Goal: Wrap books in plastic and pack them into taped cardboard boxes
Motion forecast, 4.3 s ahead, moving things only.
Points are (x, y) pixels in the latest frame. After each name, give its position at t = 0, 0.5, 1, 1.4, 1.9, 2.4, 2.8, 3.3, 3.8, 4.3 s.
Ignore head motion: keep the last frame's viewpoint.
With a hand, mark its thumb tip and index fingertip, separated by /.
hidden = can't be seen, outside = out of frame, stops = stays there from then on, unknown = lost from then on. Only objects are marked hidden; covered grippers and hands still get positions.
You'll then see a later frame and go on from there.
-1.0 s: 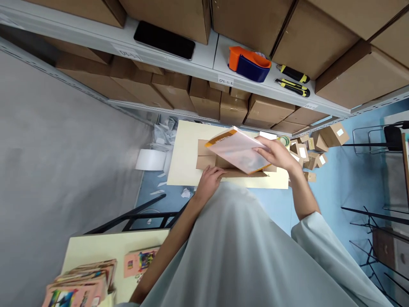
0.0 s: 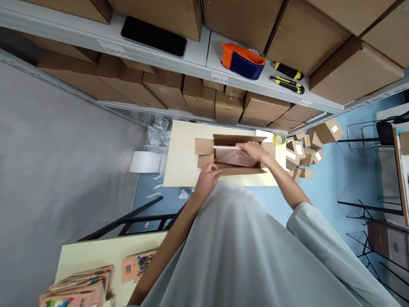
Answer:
pink book in plastic sleeve: (234, 156) (235, 155) (246, 152) (246, 152) (246, 152) (246, 152) hidden hidden hidden hidden
left hand: (216, 175)/(226, 171) (218, 174)/(225, 172) (212, 165)/(190, 146) (226, 176)/(223, 158) (222, 162)/(216, 149) (222, 154)/(209, 130) (219, 156)/(217, 147) (214, 151)/(212, 146) (213, 152)/(211, 149) (214, 141)/(214, 135)
right hand: (241, 152)/(237, 151) (242, 154)/(240, 148) (270, 158)/(277, 153) (256, 167)/(255, 160) (258, 163)/(258, 153) (255, 153)/(263, 136) (259, 153)/(258, 151) (255, 155)/(254, 153) (253, 156)/(252, 155) (252, 132)/(253, 130)

